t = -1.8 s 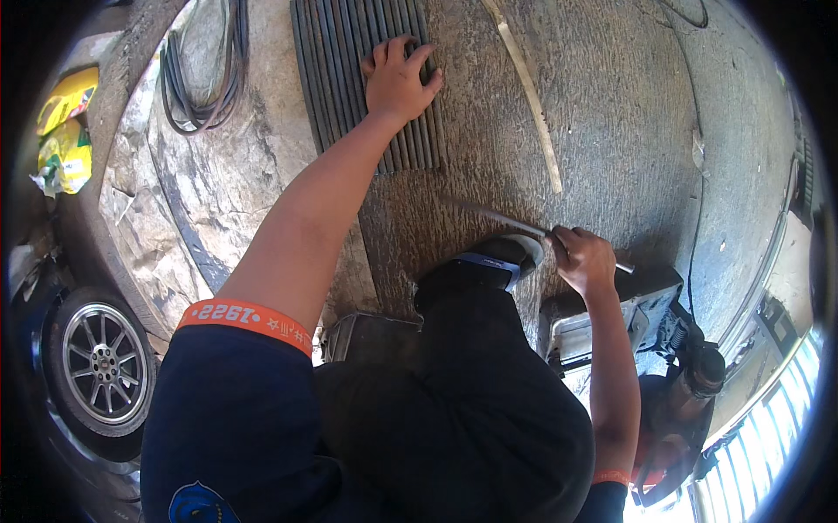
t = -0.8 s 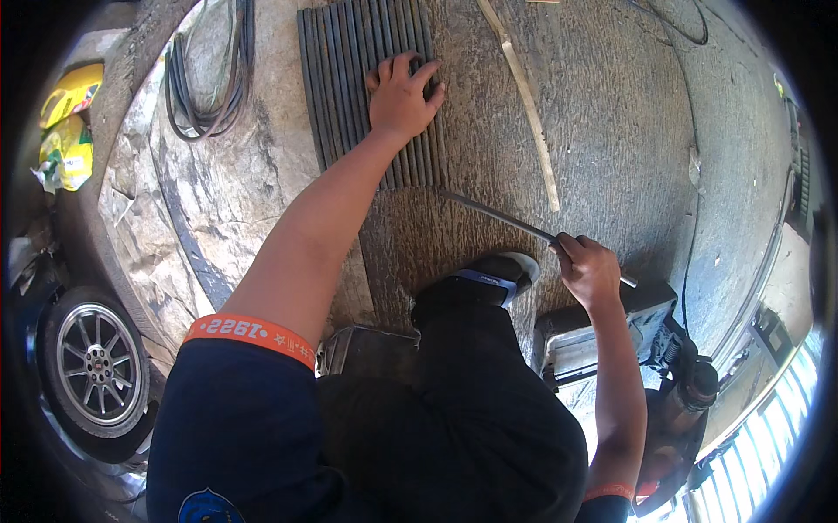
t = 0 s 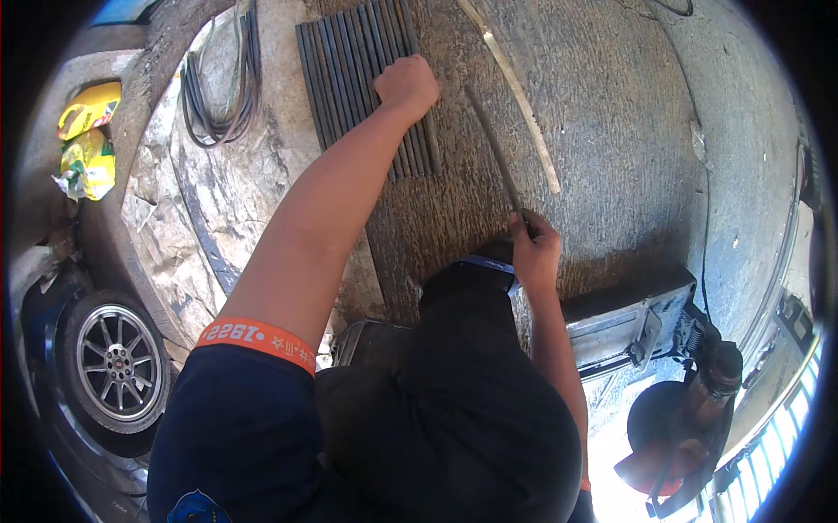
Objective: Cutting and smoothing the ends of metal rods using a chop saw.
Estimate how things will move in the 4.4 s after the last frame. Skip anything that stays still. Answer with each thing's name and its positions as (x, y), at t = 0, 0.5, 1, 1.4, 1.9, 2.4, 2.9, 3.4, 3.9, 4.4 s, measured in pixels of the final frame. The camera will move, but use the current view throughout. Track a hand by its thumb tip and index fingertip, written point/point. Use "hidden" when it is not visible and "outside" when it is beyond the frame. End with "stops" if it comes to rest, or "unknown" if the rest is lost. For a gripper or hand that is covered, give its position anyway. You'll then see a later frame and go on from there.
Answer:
short metal rod: (505, 173) (493, 176) (471, 177) (463, 170) (438, 135) (435, 151) (438, 224) (439, 220) (441, 217) (437, 223)
short metal rod: (407, 98) (348, 99) (317, 114) stops
left hand: (437, 80)/(410, 79) (352, 84)/(351, 95) (326, 99)/(307, 105) (333, 102)/(310, 105) (339, 102)/(316, 99) (331, 109)/(301, 113) (335, 115)/(308, 127) stops
right hand: (513, 217)/(518, 216) (505, 228)/(509, 225) (490, 226)/(496, 220) (482, 218)/(485, 214) (465, 192)/(470, 190) (460, 202)/(464, 196) (454, 230)/(456, 225) (451, 229)/(457, 226) (454, 226)/(456, 223) (453, 236)/(455, 231)

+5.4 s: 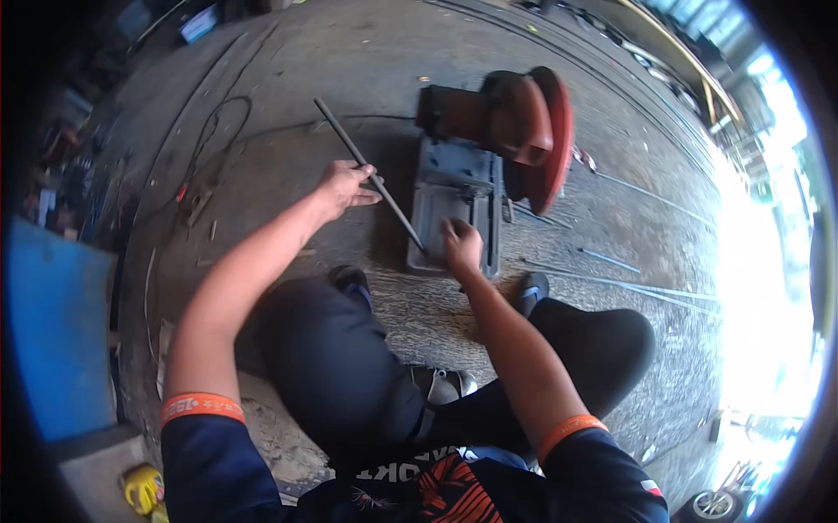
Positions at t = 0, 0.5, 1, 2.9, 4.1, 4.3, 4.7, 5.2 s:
short metal rod: (369, 173) (407, 179) (416, 199) (399, 293) stops
left hand: (370, 166)/(374, 173) (402, 179)/(399, 184) (410, 204)/(402, 206) (547, 104)/(536, 85) (550, 110)/(536, 87) stops
right hand: (444, 228)/(448, 228) (470, 272)/(468, 277) (456, 286)/(458, 292) (464, 290)/(461, 296) (476, 278)/(473, 283) (470, 284)/(467, 288) (466, 293)/(472, 290) (470, 283)/(489, 277)

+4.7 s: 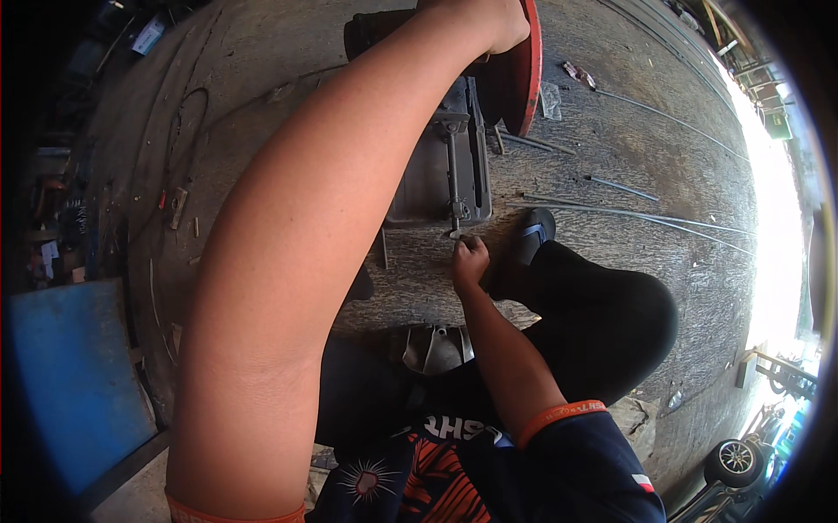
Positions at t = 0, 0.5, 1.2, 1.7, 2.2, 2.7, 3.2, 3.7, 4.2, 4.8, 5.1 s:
long metal rod: (639, 213) (639, 213) (639, 213) (639, 213) (639, 213) (639, 213) (639, 213) (643, 211) (643, 210) (616, 221) (602, 228)
left hand: (498, 11)/outside (503, 12)/outside (503, 11)/outside (506, 13)/outside (507, 14)/outside (510, 16)/outside (524, 10)/outside (534, 36)/(520, 14) (517, 28)/(503, 2) (493, 250)/(496, 245) (492, 214)/(507, 212)
right hand: (460, 239)/(467, 235) (461, 229)/(482, 219) (456, 214)/(465, 206) (455, 231)/(468, 199) (442, 249)/(465, 197) (455, 220)/(460, 207) (548, 187)/(550, 181) (550, 223)/(555, 219) (563, 201)/(561, 206) (524, 192)/(523, 193) (515, 202)/(514, 207)

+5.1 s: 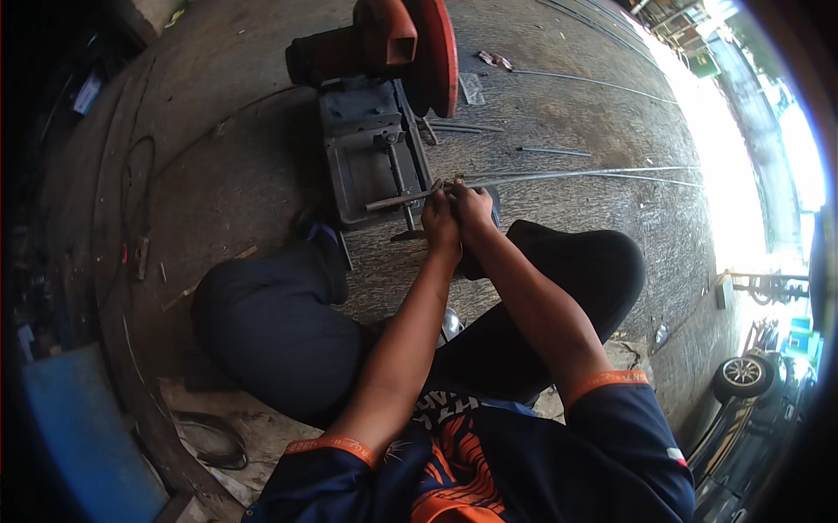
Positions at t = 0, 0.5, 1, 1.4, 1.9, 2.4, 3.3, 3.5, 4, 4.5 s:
short metal rod: (344, 248) (344, 248) (344, 248) (344, 248) (344, 248) (344, 248) (344, 248) (338, 239) (322, 195) (344, 150)
long metal rod: (537, 177) (504, 184) (496, 176) (433, 139) (381, 123) (477, 120) stops
left hand: (438, 192)/(451, 188) (421, 199)/(428, 196) (391, 182)/(405, 182) (342, 139)/(354, 140) (278, 148)/(283, 149) (321, 181)/(320, 181) (324, 202)/(322, 201) (327, 207)/(324, 205) (333, 186)/(322, 190) (319, 150)/(321, 157)
right hand: (456, 179)/(456, 185) (539, 186)/(553, 189) (583, 166)/(567, 166) (544, 121)/(533, 117) (477, 98)/(457, 98) (448, 146)/(445, 144) (418, 180)/(411, 169) (380, 194)/(372, 182) (383, 190)/(380, 177) (474, 174)/(473, 167)

